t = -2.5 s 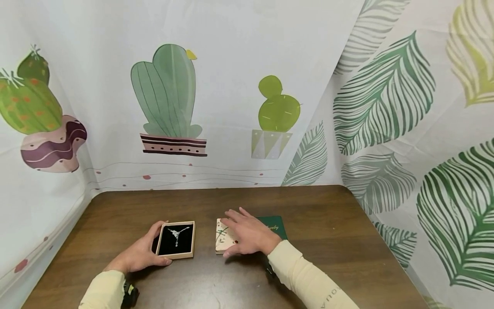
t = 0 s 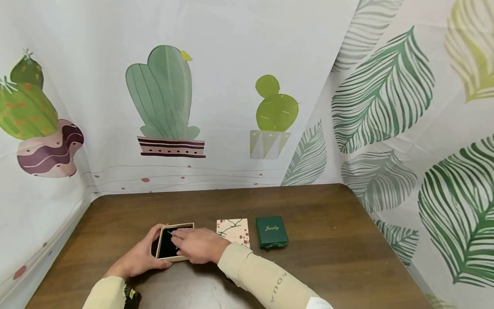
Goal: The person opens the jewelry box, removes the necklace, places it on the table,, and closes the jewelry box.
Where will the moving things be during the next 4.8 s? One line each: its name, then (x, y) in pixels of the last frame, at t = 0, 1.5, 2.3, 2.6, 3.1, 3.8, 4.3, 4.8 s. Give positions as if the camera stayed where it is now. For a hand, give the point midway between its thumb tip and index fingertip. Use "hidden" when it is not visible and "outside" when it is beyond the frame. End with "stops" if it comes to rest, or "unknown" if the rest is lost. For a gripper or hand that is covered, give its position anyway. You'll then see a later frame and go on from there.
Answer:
right hand: (176, 248) (182, 242) (182, 239) (181, 237) (182, 234) (181, 228) (178, 228) (176, 226)

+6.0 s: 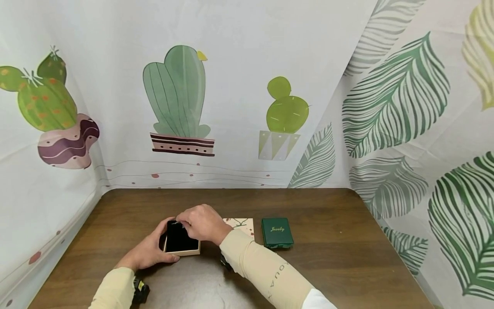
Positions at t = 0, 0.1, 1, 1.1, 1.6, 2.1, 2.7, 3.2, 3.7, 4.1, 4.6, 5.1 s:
silver pendant necklace: (180, 223) (180, 223) (175, 226) (175, 226) (176, 232) (181, 235) stops
right hand: (181, 224) (181, 224) (178, 227) (178, 229) (181, 236) (179, 227) (195, 219) (193, 226) stops

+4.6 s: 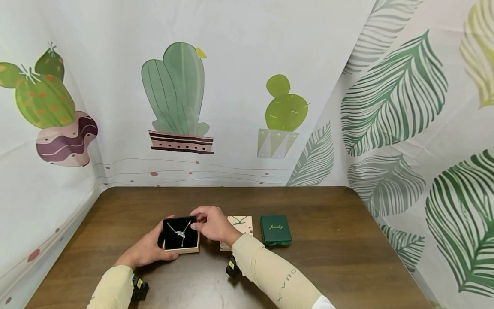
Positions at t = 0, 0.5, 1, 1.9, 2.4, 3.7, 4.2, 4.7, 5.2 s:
black foam insert: (180, 233) (180, 232) (181, 231) (180, 228) (179, 226) (178, 223) (176, 219) (176, 215) (177, 213)
silver pendant necklace: (180, 233) (180, 232) (181, 230) (180, 227) (179, 225) (178, 221) (177, 216) (176, 212) (178, 209)
left hand: (177, 235) (177, 236) (177, 239) (172, 237) (168, 227) (168, 217) (169, 213) (168, 209) (170, 206)

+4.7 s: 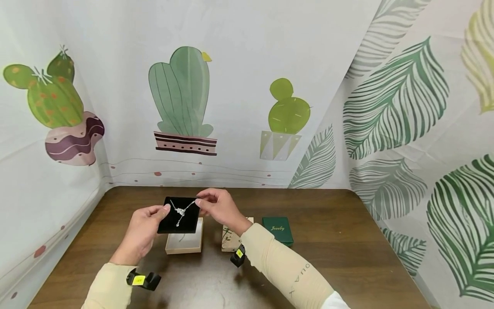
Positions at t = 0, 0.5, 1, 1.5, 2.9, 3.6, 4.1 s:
silver pendant necklace: (180, 211) (182, 209) (183, 208) (182, 208) (188, 203) (188, 198) (186, 191)
right hand: (196, 201) (190, 198) (180, 209) (184, 211) (183, 196) (181, 192) (181, 189)

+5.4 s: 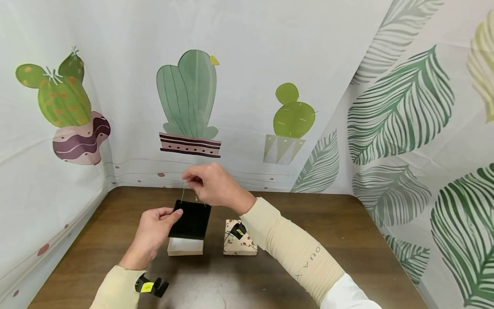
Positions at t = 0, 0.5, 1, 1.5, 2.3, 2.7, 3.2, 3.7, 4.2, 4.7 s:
right hand: (187, 182) (187, 179) (187, 179) (187, 179) (187, 179) (187, 178) (186, 177) (186, 175) (187, 173) (189, 171)

